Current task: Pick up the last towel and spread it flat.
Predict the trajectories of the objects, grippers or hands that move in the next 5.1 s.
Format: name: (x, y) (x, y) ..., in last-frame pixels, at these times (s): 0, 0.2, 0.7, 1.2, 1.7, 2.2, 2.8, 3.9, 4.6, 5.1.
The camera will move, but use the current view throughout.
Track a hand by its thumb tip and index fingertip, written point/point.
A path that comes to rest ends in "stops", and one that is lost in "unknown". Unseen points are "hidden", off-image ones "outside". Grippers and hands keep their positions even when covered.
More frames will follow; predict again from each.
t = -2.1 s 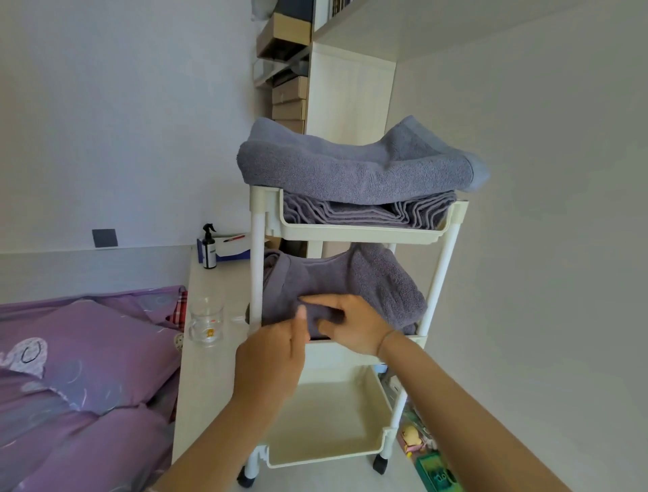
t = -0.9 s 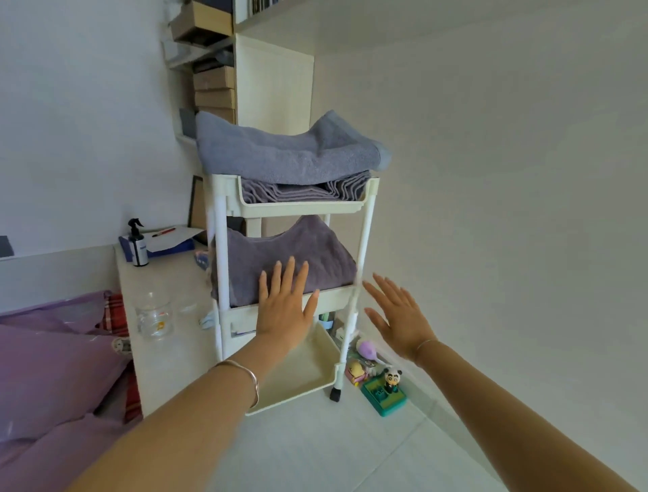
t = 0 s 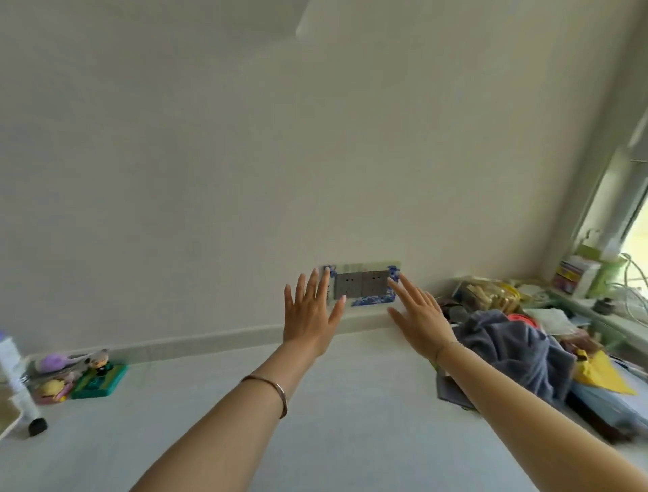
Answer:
gray-purple towel with white tag: (511, 357) (511, 357) (511, 357) (511, 357) (507, 362) (503, 368) (506, 338) (227, 382) (172, 469) (216, 465)
left hand: (341, 294)/(325, 265) (409, 311)/(393, 284) (457, 340)/(435, 336) (448, 362)/(430, 368) (452, 352)/(439, 360) (451, 344)/(448, 360) (474, 309)/(473, 319) (161, 308)/(178, 324) (62, 476)/(42, 490) (222, 414)/(216, 400)
right hand: (389, 307)/(390, 275) (444, 322)/(446, 295) (481, 363)/(487, 342) (482, 382)/(480, 364) (482, 320)/(493, 304) (479, 326)/(496, 319) (493, 301)/(489, 305) (188, 287)/(203, 290) (116, 416)/(134, 393) (260, 407)/(270, 408)

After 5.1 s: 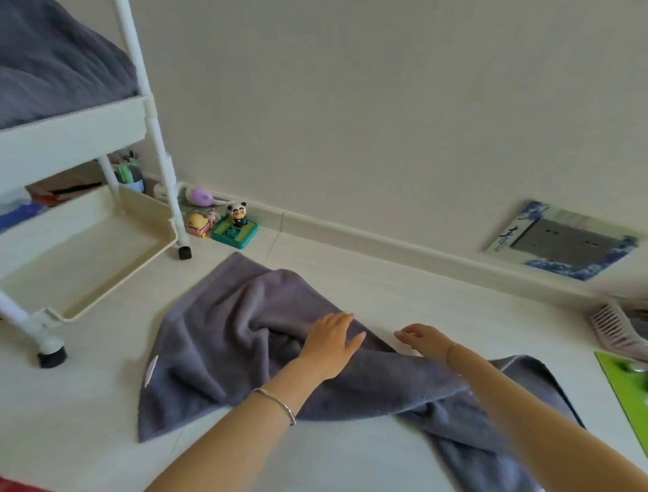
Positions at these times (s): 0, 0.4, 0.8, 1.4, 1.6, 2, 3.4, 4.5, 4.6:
gray-purple towel with white tag: (344, 375) (340, 365) (348, 369) (434, 414) (489, 428) outside (425, 458) (437, 473) (440, 475)
left hand: (363, 330)/(352, 308) (417, 346)/(408, 360) (443, 375)/(418, 379) (484, 274)/(465, 296) (495, 257)/(497, 277) (603, 171)/(580, 213) (507, 391)/(488, 372) (497, 382)/(478, 380) (496, 378)/(478, 374)
right hand: (395, 335)/(399, 338) (450, 366)/(464, 393) (457, 404)/(452, 380) (525, 404)/(502, 394) (628, 358)/(557, 340) outside (544, 437)/(542, 440) (514, 456)/(513, 452) (514, 453)/(514, 441)

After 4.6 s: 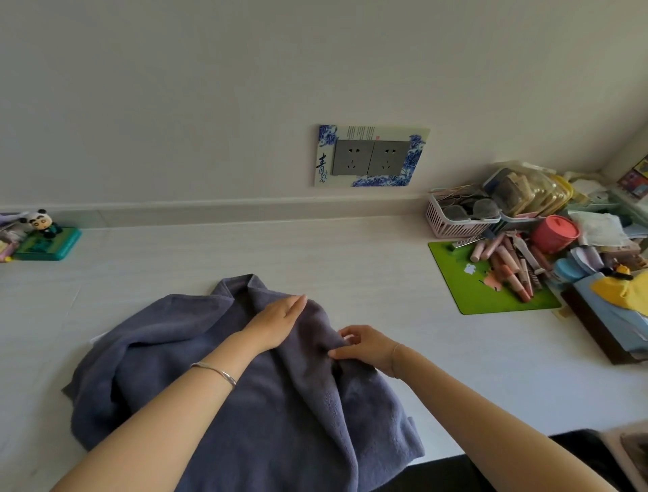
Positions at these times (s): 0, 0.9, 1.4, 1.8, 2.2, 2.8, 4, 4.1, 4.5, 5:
gray-purple towel with white tag: (261, 396) (228, 422) (258, 407) (333, 343) (343, 325) (341, 332) (334, 335) (327, 337) (310, 349) (315, 348)
left hand: (307, 297)/(307, 298) (295, 340)/(294, 326) (367, 265)/(361, 287) (394, 208)/(387, 228) (386, 238)/(372, 224) (401, 288)/(385, 263) (419, 288)/(410, 268) (406, 287)/(399, 266) (297, 286)/(286, 258) (169, 296)/(168, 309)
right hand: (326, 352)/(330, 343) (290, 377)/(297, 386) (348, 340)/(343, 337) (457, 285)/(438, 292) (460, 246)/(466, 246) (482, 335)/(483, 343) (476, 280)/(470, 273) (475, 282)/(473, 273) (355, 285)/(355, 274) (200, 295)/(209, 280)

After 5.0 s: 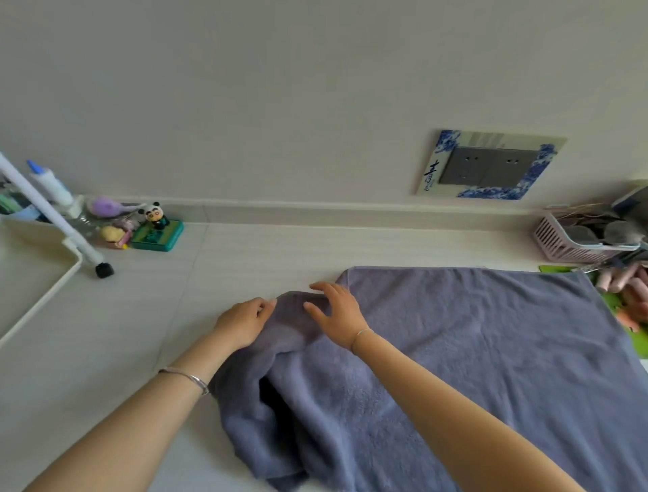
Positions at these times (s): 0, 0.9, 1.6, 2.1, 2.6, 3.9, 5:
gray-purple towel with white tag: (425, 375) (399, 386) (280, 419) (297, 356) (285, 361) (289, 395) (382, 366)
left hand: (272, 300)/(267, 312) (252, 336)/(255, 343) (122, 299)/(139, 263) (149, 346)/(148, 320) (152, 346)/(150, 328) (302, 338)/(292, 310) (479, 324)/(446, 296)
right hand: (306, 303)/(312, 288) (284, 334)/(306, 338) (244, 208)/(244, 219) (229, 332)/(234, 313) (203, 363)/(203, 352) (344, 341)/(345, 321) (541, 313)/(539, 300)

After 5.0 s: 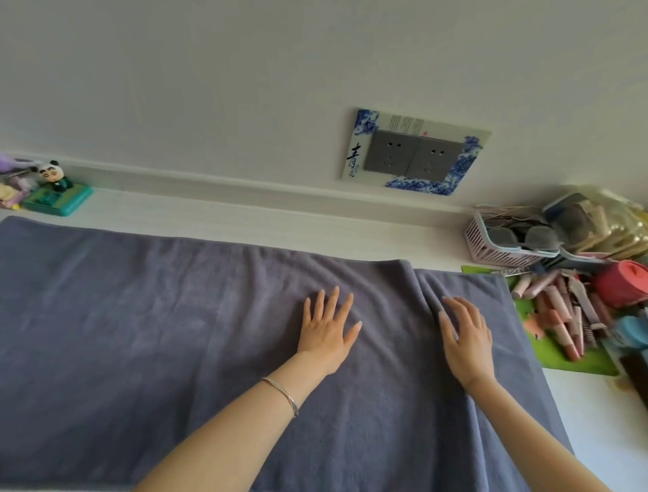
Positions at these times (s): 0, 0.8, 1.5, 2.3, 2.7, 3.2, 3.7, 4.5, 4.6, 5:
gray-purple towel with white tag: (258, 355) (312, 361) (315, 361) (233, 365) (257, 370) (269, 372) (262, 377) (267, 390) (250, 386) (93, 391)
left hand: (366, 320)/(351, 288) (425, 331)/(414, 299) (480, 375)/(460, 331) (304, 347)/(293, 317) (352, 360)/(330, 342) (387, 386)/(370, 383) (378, 386)/(356, 401) (407, 365)/(409, 359) (391, 348)/(399, 342) (129, 307)/(159, 304)
right hand: (441, 314)/(445, 300) (577, 310)/(579, 312) (576, 374)/(579, 375) (370, 329)/(367, 312) (428, 348)/(425, 319) (408, 332)/(398, 336) (404, 340)/(397, 317) (419, 229)/(416, 229) (406, 195)/(402, 196) (214, 120)/(216, 124)

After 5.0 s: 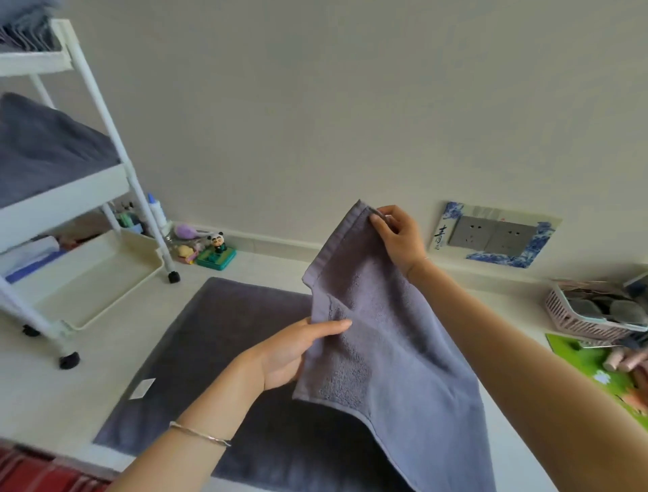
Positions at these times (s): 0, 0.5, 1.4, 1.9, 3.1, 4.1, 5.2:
gray-purple towel with white tag: (324, 375) (220, 351) (245, 356) (259, 368) (257, 387) (265, 382) (264, 362)
left hand: (351, 325)/(362, 325) (163, 321)/(180, 325) (123, 393)/(124, 382) (197, 375)/(213, 359) (169, 409)/(194, 382) (255, 335)/(252, 322) (315, 304)/(313, 294)
right hand: (373, 217)/(374, 219) (228, 218)/(230, 221) (226, 290)/(230, 283) (229, 343)/(231, 328) (211, 475)/(207, 482) (343, 352)/(354, 335) (348, 286)/(355, 294)

